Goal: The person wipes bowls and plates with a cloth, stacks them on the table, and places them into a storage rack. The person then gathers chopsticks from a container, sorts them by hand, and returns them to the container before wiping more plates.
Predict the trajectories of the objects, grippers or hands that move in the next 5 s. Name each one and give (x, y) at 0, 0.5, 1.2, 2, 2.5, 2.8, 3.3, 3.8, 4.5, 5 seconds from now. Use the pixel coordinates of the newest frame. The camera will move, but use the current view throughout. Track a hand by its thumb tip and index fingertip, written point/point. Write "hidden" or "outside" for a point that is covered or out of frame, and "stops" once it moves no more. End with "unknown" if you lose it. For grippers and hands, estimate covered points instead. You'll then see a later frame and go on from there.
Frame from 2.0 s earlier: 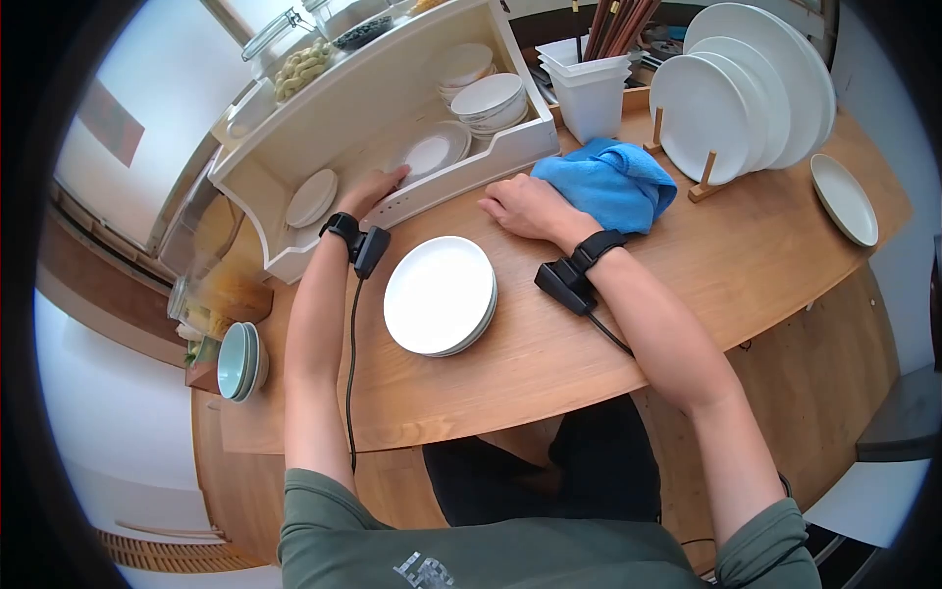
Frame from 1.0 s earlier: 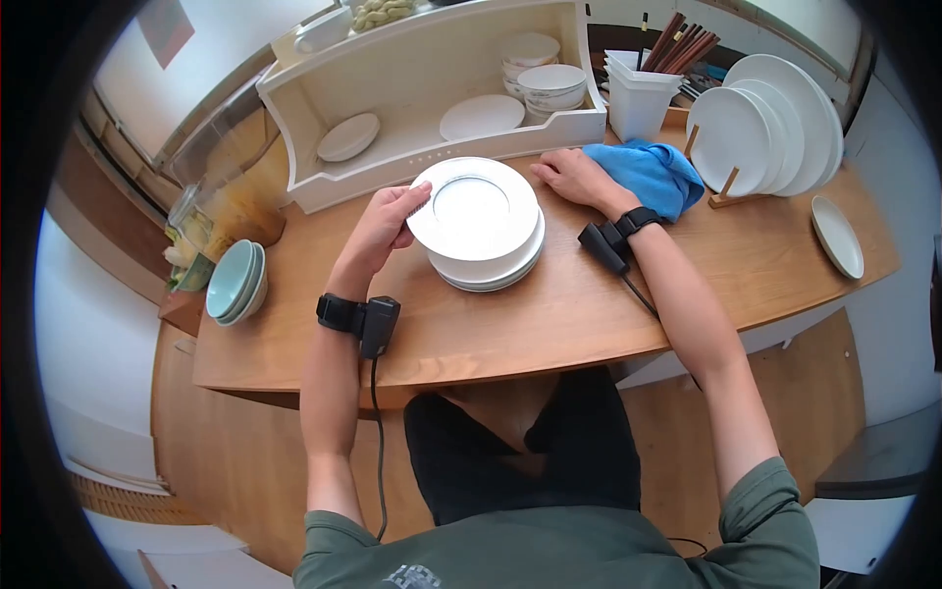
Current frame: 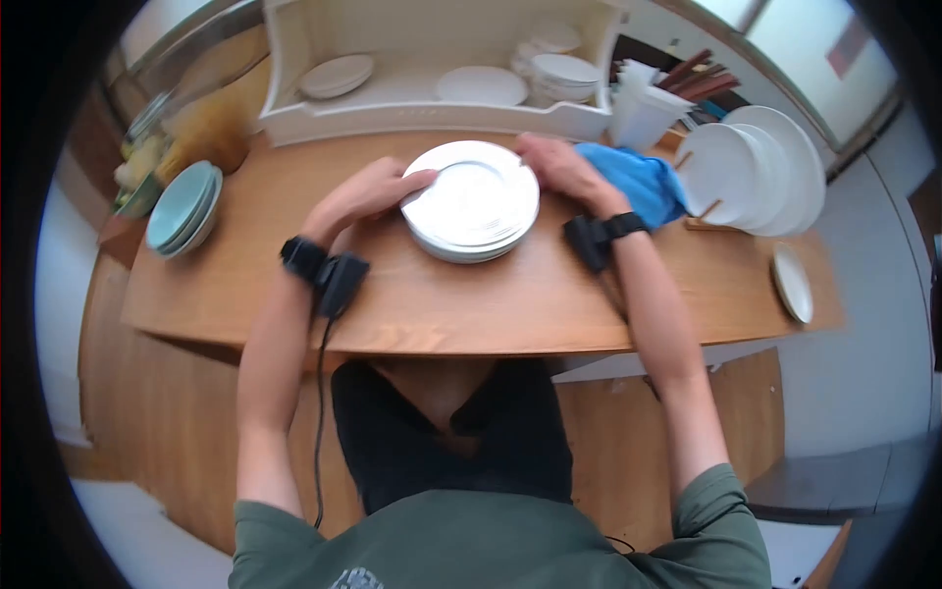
ribbed clear glass plate: (469, 191) (469, 188) (463, 151) (471, 161) (442, 127) (454, 141) (450, 150) (443, 152) (466, 194) (469, 202)
blue cloth: (640, 181) (640, 181) (544, 135) (574, 164) (557, 163) (606, 174) (561, 168) (616, 167) (634, 173) (638, 177)
left hand: (435, 172)/(409, 205) (432, 164)/(402, 203) (416, 120)/(420, 161) (432, 132)/(428, 181) (397, 114)/(408, 155) (404, 120)/(413, 161) (416, 126)/(423, 165) (403, 122)/(405, 159) (433, 167)/(404, 201) (427, 141)/(393, 191)
right hand: (515, 149)/(512, 164) (531, 135)/(541, 142) (544, 93)/(542, 76) (483, 129)/(485, 110) (461, 165)/(455, 152) (518, 120)/(520, 111) (466, 170)/(451, 157) (523, 147)/(525, 138) (549, 160)/(549, 145) (543, 159)/(549, 148)

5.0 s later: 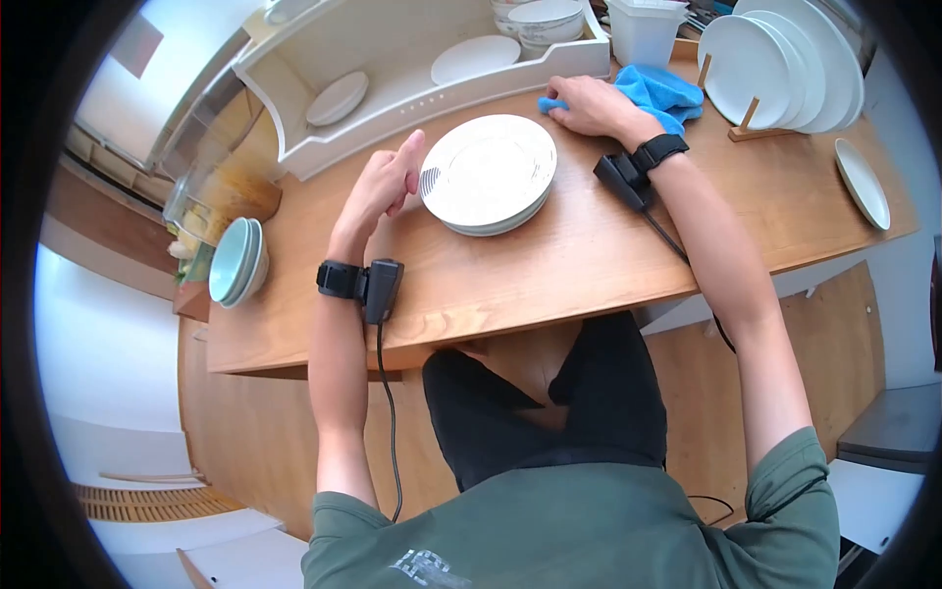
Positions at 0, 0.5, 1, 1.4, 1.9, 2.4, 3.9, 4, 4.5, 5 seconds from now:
blue cloth: (658, 96) (650, 100) (650, 102) (651, 101) (651, 97) (652, 99) (487, 110) (491, 107) (548, 90) (520, 107)
white plate: (475, 60) (475, 60) (475, 60) (475, 60) (466, 62) (417, 41) (440, 110) (434, 110) (472, 143) (462, 139)
left hand: (419, 130)/(406, 187) (424, 64)/(422, 91) (460, 63)/(432, 91) (441, 66)/(428, 90) (446, 69)/(435, 89) (385, 57)/(390, 72) (399, 129)/(415, 157) (393, 129)/(411, 157) (416, 138)/(427, 173) (408, 133)/(425, 158)
right hand: (554, 107)/(557, 94) (545, 113)/(548, 96) (545, 111)/(550, 96) (547, 112)/(548, 97) (547, 112)/(548, 97) (545, 111)/(546, 96) (436, 170)/(416, 154) (441, 165)/(419, 156) (465, 99)/(452, 90) (443, 142)/(423, 136)

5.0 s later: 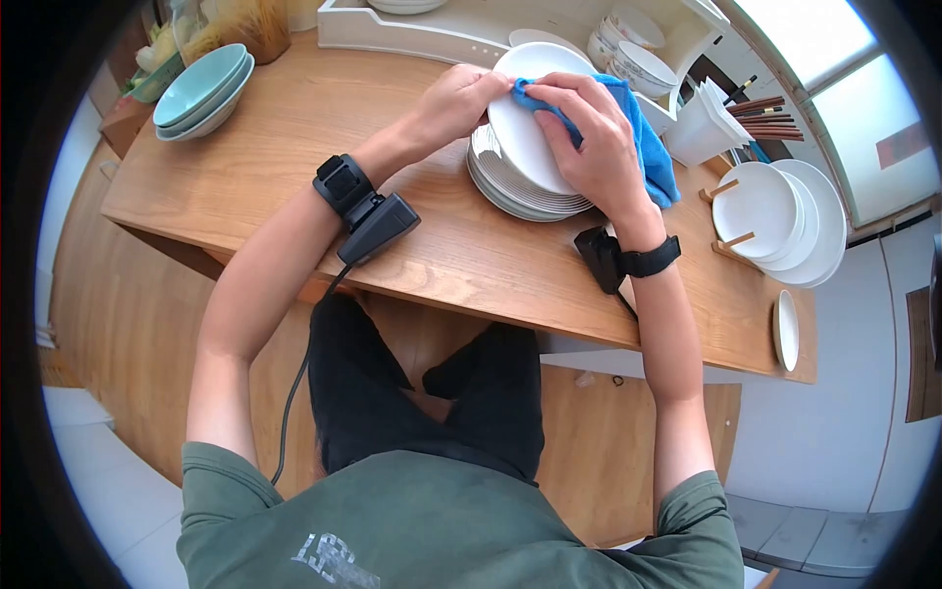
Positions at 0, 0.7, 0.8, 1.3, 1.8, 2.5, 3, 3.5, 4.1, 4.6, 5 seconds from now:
blue cloth: (642, 140) (642, 174) (640, 183) (643, 181) (644, 183) (665, 177) (677, 188) (673, 190) (670, 189) (704, 179) (682, 167)
white plate: (548, 118) (552, 100) (555, 113) (544, 132) (534, 138) (539, 145) (524, 157) stops
white plate: (545, 38) (545, 38) (545, 38) (545, 38) (545, 38) (545, 38) (545, 38) (545, 38) (533, 22) (560, 80) (582, 113)
left hand: (516, 77)/(509, 109) (501, 59)/(492, 90) (508, 67)/(494, 96) (509, 87)/(488, 113) (496, 102)/(460, 132) (510, 105)/(455, 139) (509, 28)/(477, 58) (528, 47)/(491, 50) (516, 6)/(514, 18) (541, 31)/(535, 31) (567, 69)/(569, 40)
right hand: (548, 111)/(539, 92) (637, 128)/(631, 119) (628, 146)/(620, 140) (628, 145)/(621, 140) (629, 145)/(621, 140) (598, 144)/(598, 141) (626, 150)/(623, 146) (619, 152)/(621, 143) (615, 152)/(618, 140) (666, 101)/(671, 84) (624, 84)/(624, 63)

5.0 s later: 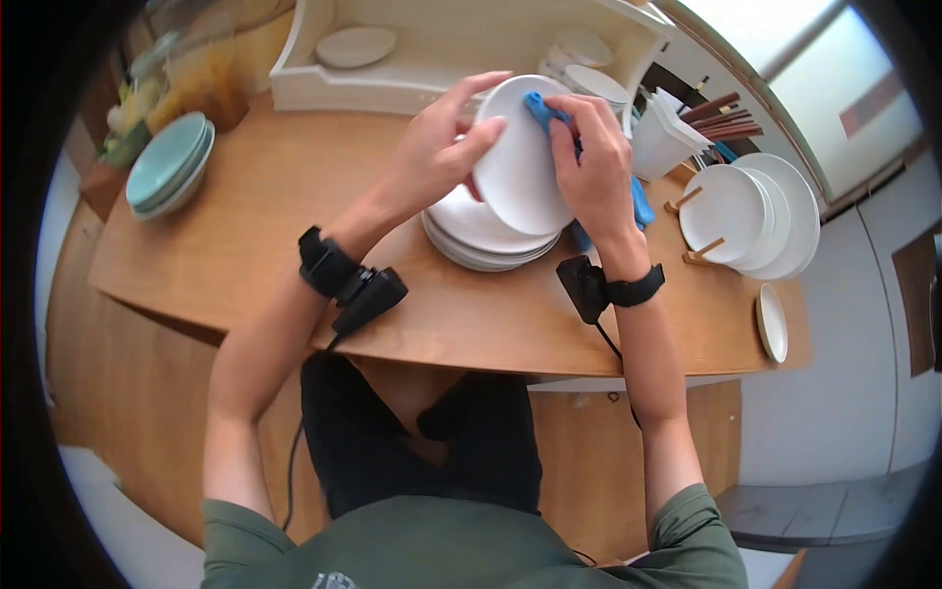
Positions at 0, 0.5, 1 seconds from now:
blue cloth: (633, 197) (586, 150) (619, 169)
white plate: (530, 155) (495, 102) (521, 162)
left hand: (504, 119)/(506, 85) (442, 76)/(445, 57) (487, 110)/(498, 92)
right hand: (566, 121)/(563, 99) (512, 159)/(494, 154) (549, 134)/(539, 116)

